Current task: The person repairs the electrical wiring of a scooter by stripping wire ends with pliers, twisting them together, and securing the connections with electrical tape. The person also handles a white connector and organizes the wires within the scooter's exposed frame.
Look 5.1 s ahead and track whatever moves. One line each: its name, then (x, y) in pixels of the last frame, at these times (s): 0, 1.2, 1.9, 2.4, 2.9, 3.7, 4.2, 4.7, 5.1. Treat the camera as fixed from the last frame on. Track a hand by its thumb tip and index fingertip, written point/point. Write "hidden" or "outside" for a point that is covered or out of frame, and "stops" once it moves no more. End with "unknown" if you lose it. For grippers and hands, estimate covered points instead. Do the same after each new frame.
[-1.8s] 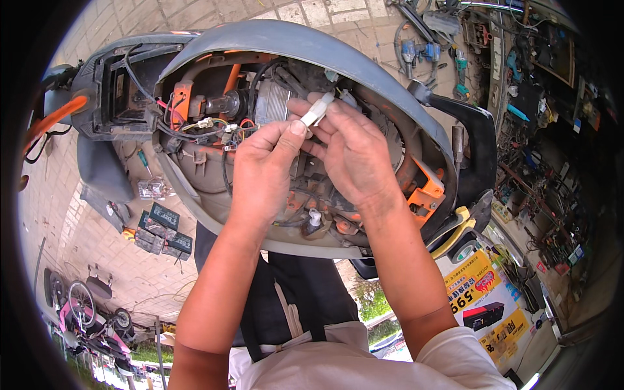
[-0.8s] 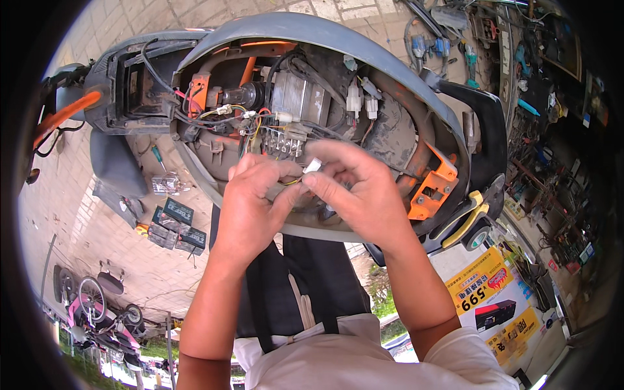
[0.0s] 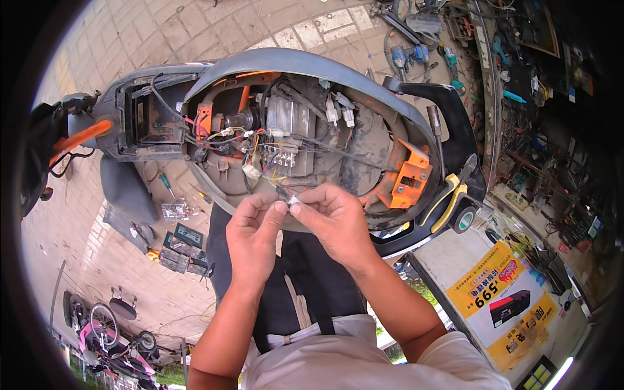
yellow-handled cutting pliers: (456, 185) (456, 185) (456, 185) (456, 185) (456, 185) (456, 185) (456, 189) (454, 184) (486, 205)
small white connector with thin wires: (293, 201) hidden hidden hidden (286, 202) (272, 198) hidden hidden hidden
larger translucent white harness connector: (331, 112) (337, 117) (334, 128) (330, 118) (328, 116) (334, 113) stops
left hand: (280, 205)/(275, 198) (285, 197)/(285, 191) (284, 204)/(286, 199) (284, 207)/(285, 202) (287, 213)/(283, 183) (275, 205)/(274, 185) (238, 200)/(239, 189) (228, 211)/(230, 207) (222, 208)/(223, 204)
right hand: (295, 208)/(297, 201) (341, 123)/(341, 116) (347, 133)/(334, 123) (350, 127)/(336, 116) (347, 121)/(335, 114) (345, 145)/(344, 134) (427, 204)/(449, 203) (436, 196)/(446, 197) (467, 217)/(473, 205)

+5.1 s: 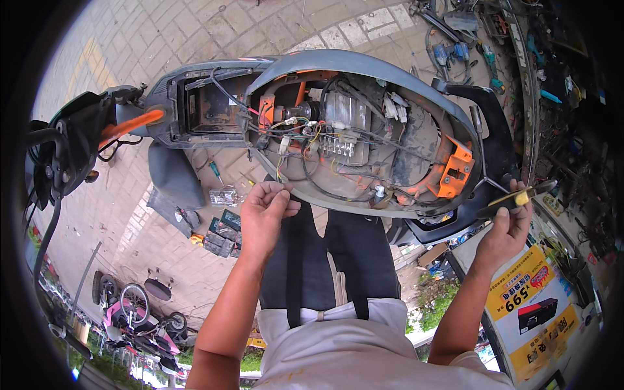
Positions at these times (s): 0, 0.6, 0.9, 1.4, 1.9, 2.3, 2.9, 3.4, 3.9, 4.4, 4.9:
yellow-handled cutting pliers: (520, 198) (327, 193) (323, 182) (328, 184) (333, 185) (332, 186) (326, 190) (328, 186) (330, 195) (330, 191) (334, 179)
left hand: (285, 190)/(285, 187) (280, 189)/(284, 187) (281, 187)/(285, 184) (285, 187)/(291, 183) (291, 188)/(297, 184) (288, 188)/(291, 188) (285, 189)/(288, 191) (284, 190)/(291, 189) (288, 190)/(291, 196) (286, 185)/(291, 189) (286, 183)/(291, 185)
right hand: (503, 208)/(509, 198) (353, 212)/(345, 196) (351, 196)/(337, 180) (353, 203)/(342, 188) (355, 202)/(348, 187) (351, 208)/(345, 189) (344, 216)/(337, 197) (354, 200)/(349, 190) (347, 219)/(343, 200) (347, 227)/(343, 217) (361, 194)/(359, 184)

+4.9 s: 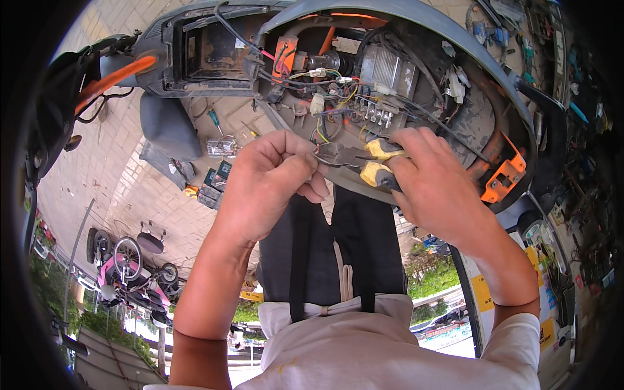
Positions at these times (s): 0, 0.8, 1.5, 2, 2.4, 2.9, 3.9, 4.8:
yellow-handled cutting pliers: (374, 163) (373, 188) (532, 229) (372, 178) (366, 170) (368, 160) (529, 197) (543, 200)
small white connector with thin wires: (308, 181) (312, 181) (310, 178) (308, 176) (306, 175) (304, 172) (293, 173) (343, 183)
left hand: (309, 158)/(315, 161) (314, 160)/(320, 164) (286, 154)/(291, 156) (298, 161)/(310, 157) (295, 159)/(310, 155) (292, 157)/(309, 155) (288, 152)/(287, 153) (339, 170)/(335, 170)
right hand: (400, 181)/(399, 169) (370, 230)/(365, 218) (490, 241)/(494, 220) (384, 194)/(386, 182) (382, 185)/(382, 170) (386, 175)/(388, 161) (480, 219)/(480, 202) (516, 210)/(534, 209)

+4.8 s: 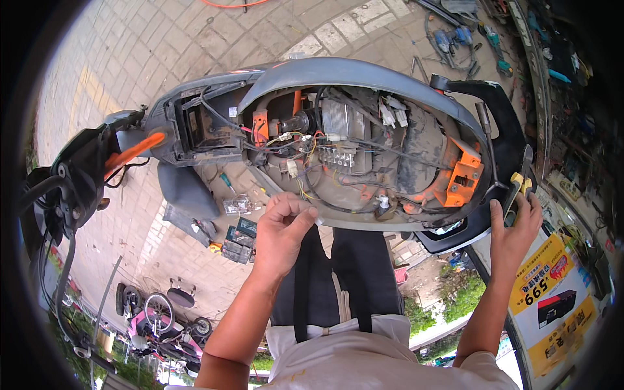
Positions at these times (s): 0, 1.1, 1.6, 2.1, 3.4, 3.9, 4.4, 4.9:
small white connector with thin wires: (318, 220) (340, 202) (354, 200) (356, 189) (349, 182) stops
left hand: (312, 211)/(309, 211) (329, 197)/(329, 197) (276, 161)/(281, 159) (328, 190)/(331, 179) (325, 183)/(334, 167) (326, 181)/(327, 178) (325, 181)/(324, 181) (326, 182)/(328, 176)
right hand: (497, 204)/(518, 196) (336, 208)/(337, 191) (344, 203)/(347, 190) (348, 190)/(351, 179) (340, 187)/(351, 170) (343, 188)/(351, 181) (343, 189)/(342, 178) (341, 189)/(340, 173)

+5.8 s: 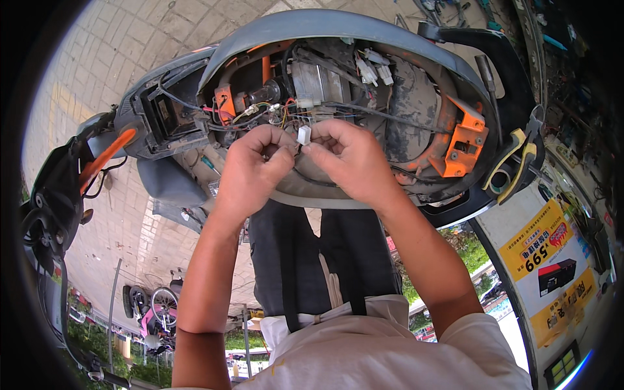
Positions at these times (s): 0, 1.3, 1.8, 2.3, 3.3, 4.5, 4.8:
small white connector with thin wires: (304, 135) (318, 132) (320, 135) (325, 128) (351, 97) (350, 117) (349, 121)
left hand: (290, 153)/(290, 150) (305, 166)/(309, 150) (301, 180)/(321, 156) (319, 141)/(327, 122) (328, 132)/(330, 117) (333, 128)/(332, 124) (328, 127)/(327, 125)
right hand: (308, 150)/(311, 140) (326, 155)/(324, 162) (330, 160)/(333, 153) (334, 150)/(339, 142) (348, 112)/(344, 126) (353, 118)/(347, 113) (341, 129)/(338, 111)

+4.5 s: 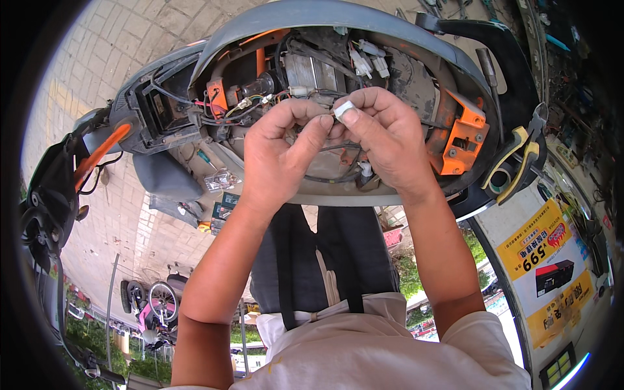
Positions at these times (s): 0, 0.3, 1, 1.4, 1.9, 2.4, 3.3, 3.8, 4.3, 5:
small white connector with thin wires: (344, 110) (343, 115) (342, 111) (338, 116) (338, 122) (337, 127) (335, 134) (335, 130) (331, 127) (323, 118)
left hand: (326, 122)/(326, 118) (321, 121)/(320, 119) (318, 120)/(321, 115) (318, 123)/(317, 124) (314, 126)/(312, 131) (311, 134)/(308, 133) (308, 144)/(297, 153) (306, 143)/(304, 148) (303, 143)/(304, 136) (301, 124)/(304, 121)
right hand: (347, 112)/(342, 107) (335, 123)/(332, 105) (333, 118)/(339, 110) (337, 122)/(335, 111) (328, 133)/(338, 122) (328, 134)/(338, 126) (325, 146)/(329, 135) (324, 145)/(326, 135) (322, 141)/(323, 129) (313, 133)/(316, 117)

